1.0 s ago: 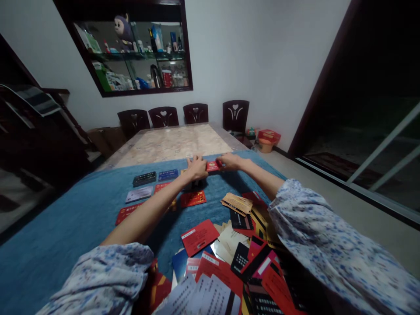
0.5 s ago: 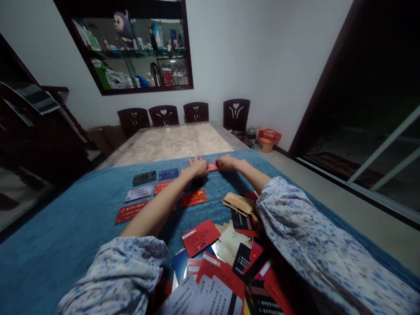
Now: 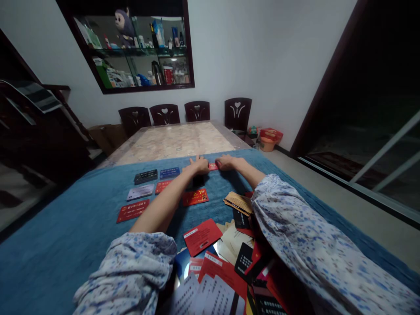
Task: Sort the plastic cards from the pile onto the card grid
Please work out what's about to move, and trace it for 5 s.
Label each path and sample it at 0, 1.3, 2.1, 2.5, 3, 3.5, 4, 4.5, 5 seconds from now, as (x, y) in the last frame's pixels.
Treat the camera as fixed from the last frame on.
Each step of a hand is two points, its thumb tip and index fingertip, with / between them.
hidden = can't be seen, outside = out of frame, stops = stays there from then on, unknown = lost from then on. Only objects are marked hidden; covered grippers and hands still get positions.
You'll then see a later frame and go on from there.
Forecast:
left hand: (206, 171)/(208, 168) (208, 179)/(218, 172) (236, 209)/(249, 200) (268, 236)/(271, 232) (274, 247)/(272, 241) (275, 244)/(272, 241) (273, 239)/(270, 235) (276, 243)/(272, 240) (267, 229)/(276, 225)
right hand: (219, 168)/(216, 166) (237, 171)/(230, 170) (265, 200)/(263, 202) (284, 229)/(283, 228) (295, 253)/(285, 237) (294, 246)/(282, 233) (298, 246)/(288, 241) (297, 250)/(290, 244) (306, 239)/(291, 234)

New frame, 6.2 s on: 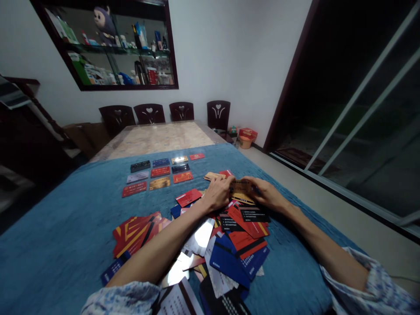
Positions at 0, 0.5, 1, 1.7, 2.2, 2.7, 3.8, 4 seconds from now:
gold plastic card: (241, 186) (240, 185) (239, 182) (222, 173) (204, 167) (194, 163) (180, 157) (179, 157)
left hand: (227, 193)/(234, 180) (227, 190)/(233, 179) (228, 190)/(233, 177) (211, 179)/(215, 170) (194, 175)/(199, 168) (186, 172)/(188, 166) (175, 164)/(177, 162) (174, 164)/(176, 162)
right hand: (250, 192)/(239, 180) (247, 192)/(239, 178) (246, 188)/(239, 176) (229, 178)/(225, 167) (212, 173)/(211, 166) (203, 169)/(201, 164) (191, 161)/(187, 159) (189, 160)/(186, 158)

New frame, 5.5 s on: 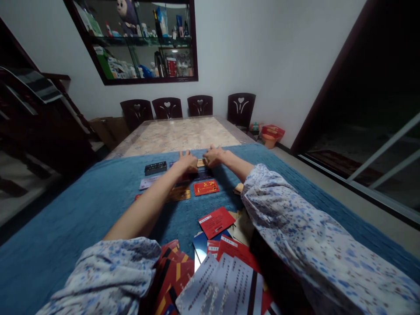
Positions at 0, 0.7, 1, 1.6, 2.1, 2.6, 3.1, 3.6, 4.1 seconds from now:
left hand: (197, 171)/(198, 165) (194, 170)/(197, 164) (198, 178)/(203, 170) (225, 198)/(234, 189) (232, 201)/(242, 194) (232, 201)/(242, 197) (234, 194)/(240, 195) (228, 192)/(239, 191) (226, 192)/(240, 182)
right hand: (206, 163)/(205, 160) (225, 164)/(224, 166) (237, 175)/(237, 178) (255, 191)/(254, 192) (248, 202)/(253, 198) (251, 203)/(251, 201) (252, 196)/(255, 202) (258, 191)/(254, 192) (257, 187)/(251, 185)

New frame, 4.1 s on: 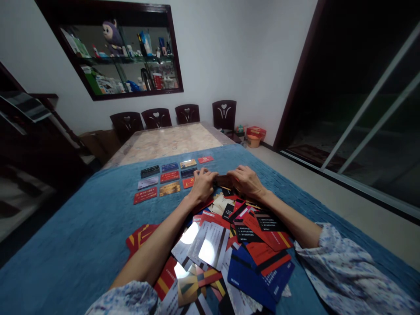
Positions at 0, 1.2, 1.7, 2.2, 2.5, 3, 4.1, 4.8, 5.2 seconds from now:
gold plastic card: (222, 180) (222, 179) (221, 178) (222, 178) (222, 178) (218, 177) (197, 163) (189, 162) (188, 163)
left hand: (209, 183)/(219, 175) (213, 183)/(216, 176) (213, 186)/(216, 175) (213, 185)/(217, 175) (212, 184)/(216, 177) (209, 184)/(211, 176) (190, 171)/(190, 166) (184, 168)/(183, 167) (182, 170)/(183, 169)
right hand: (231, 177)/(227, 176) (231, 181)/(224, 171) (229, 183)/(224, 172) (228, 183)/(225, 173) (228, 183)/(225, 174) (225, 182)/(221, 172) (204, 168)/(202, 163) (196, 165)/(195, 163) (195, 166)/(195, 164)

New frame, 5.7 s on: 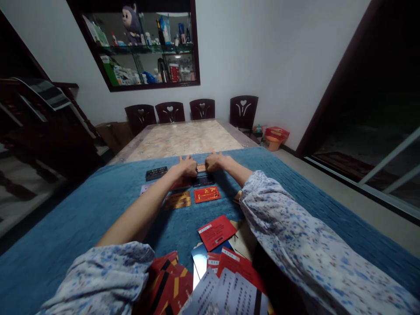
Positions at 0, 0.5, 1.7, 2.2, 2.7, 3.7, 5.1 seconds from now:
red card with white signature strip: (217, 233) (217, 233) (217, 233) (217, 233) (217, 232) (214, 222) (214, 205)
left hand: (193, 174)/(194, 173) (193, 175)/(196, 171) (189, 199)/(195, 195) (198, 221)/(202, 216) (215, 240)/(202, 238) (199, 225)/(202, 231) (208, 212)/(214, 208)
right hand: (210, 170)/(208, 169) (210, 169)/(208, 167) (225, 191)/(224, 194) (229, 225)/(221, 216) (232, 233)/(221, 227) (230, 218)/(224, 219) (219, 210)/(210, 205)

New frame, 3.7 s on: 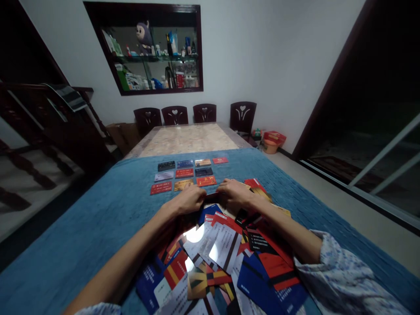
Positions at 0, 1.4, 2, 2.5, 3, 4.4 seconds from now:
red card with white signature strip: (211, 198) (211, 184) (211, 183) (210, 188) stops
left hand: (200, 199)/(202, 205) (207, 190)/(211, 188) (202, 186)/(206, 178) (200, 192)/(210, 183) (202, 195)/(208, 187) (204, 197)/(207, 183)
right hand: (223, 197)/(219, 199) (215, 189)/(209, 186) (221, 185)/(216, 185) (220, 191)/(213, 187) (218, 195)/(214, 187) (220, 194)/(215, 180)

